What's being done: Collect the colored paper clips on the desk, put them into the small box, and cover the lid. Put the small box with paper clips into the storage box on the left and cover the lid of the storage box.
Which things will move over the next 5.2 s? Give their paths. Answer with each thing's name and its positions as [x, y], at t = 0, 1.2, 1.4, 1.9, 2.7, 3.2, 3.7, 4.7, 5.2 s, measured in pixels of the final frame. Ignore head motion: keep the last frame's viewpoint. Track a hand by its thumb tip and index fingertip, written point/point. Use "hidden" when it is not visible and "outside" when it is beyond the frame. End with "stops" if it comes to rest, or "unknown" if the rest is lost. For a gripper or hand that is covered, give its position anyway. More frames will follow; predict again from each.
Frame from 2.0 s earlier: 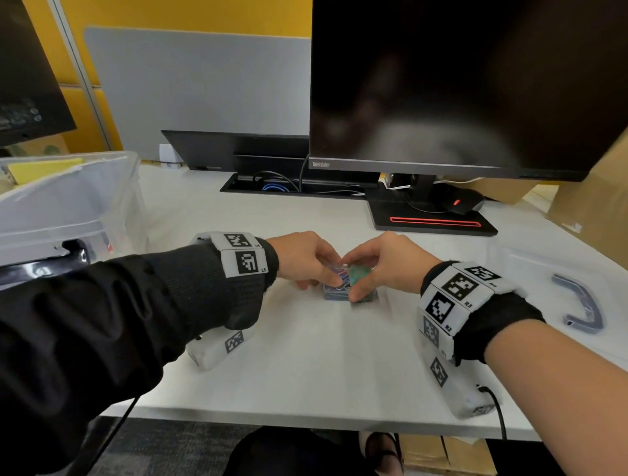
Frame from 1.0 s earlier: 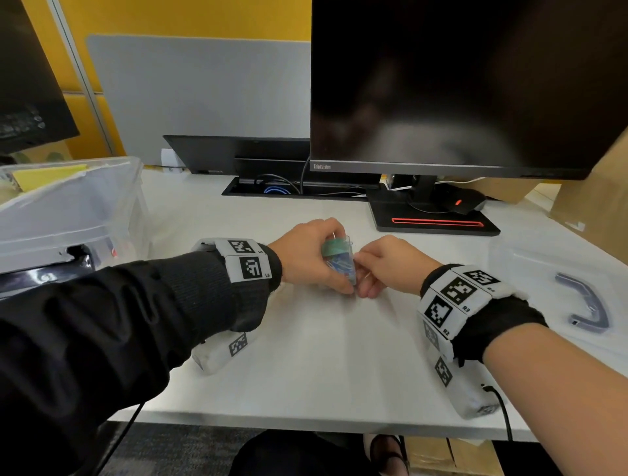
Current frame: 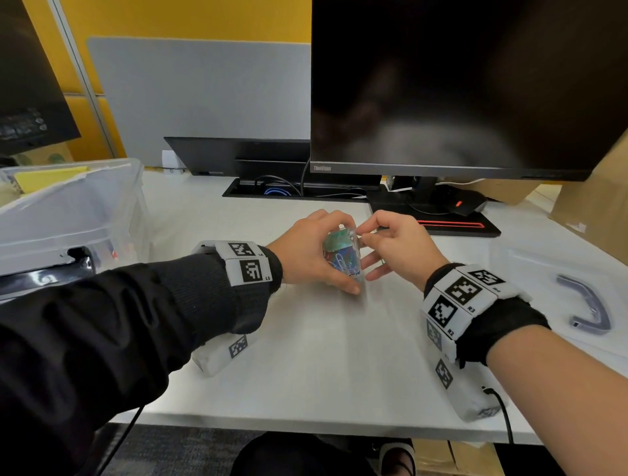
small clear paper clip box: [343, 254] hidden hidden hidden [260, 295] [281, 287] [285, 292] [271, 292] [271, 292]
bunch of blue and green paper clips: hidden [197, 294] [197, 294] [197, 294] hidden hidden hidden hidden [217, 312]

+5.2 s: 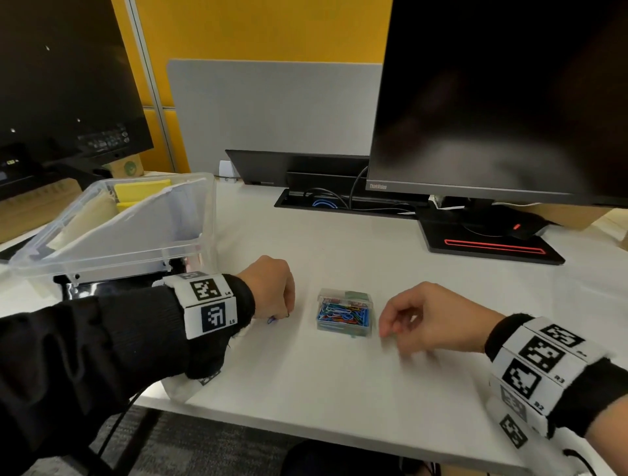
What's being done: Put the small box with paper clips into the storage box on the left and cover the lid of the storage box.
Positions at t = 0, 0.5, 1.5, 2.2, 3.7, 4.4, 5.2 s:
small clear paper clip box: [343, 313] [343, 313] [338, 307] [355, 296] hidden hidden hidden
bunch of blue and green paper clips: [272, 319] [299, 289] hidden hidden hidden hidden hidden
clear storage box with black latch: [123, 240] [123, 240] [123, 240] [123, 240] [123, 240] [186, 261] [228, 274]
left hand: [279, 305]/[290, 304] [302, 268]/[316, 269] [330, 285]/[340, 291] [358, 276]/[363, 277] unknown
right hand: [399, 346]/[381, 341] [368, 328]/[342, 323] [344, 273]/[325, 260] [359, 261]/[355, 258] unknown

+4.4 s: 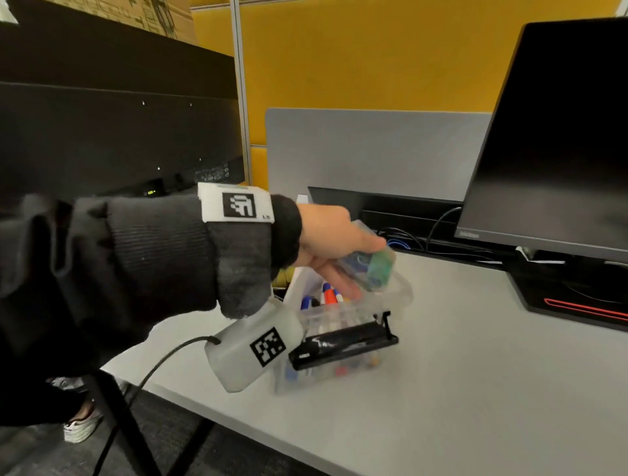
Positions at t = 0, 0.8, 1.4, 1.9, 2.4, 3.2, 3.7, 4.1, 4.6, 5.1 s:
clear storage box with black latch: [312, 302] [333, 314] stops

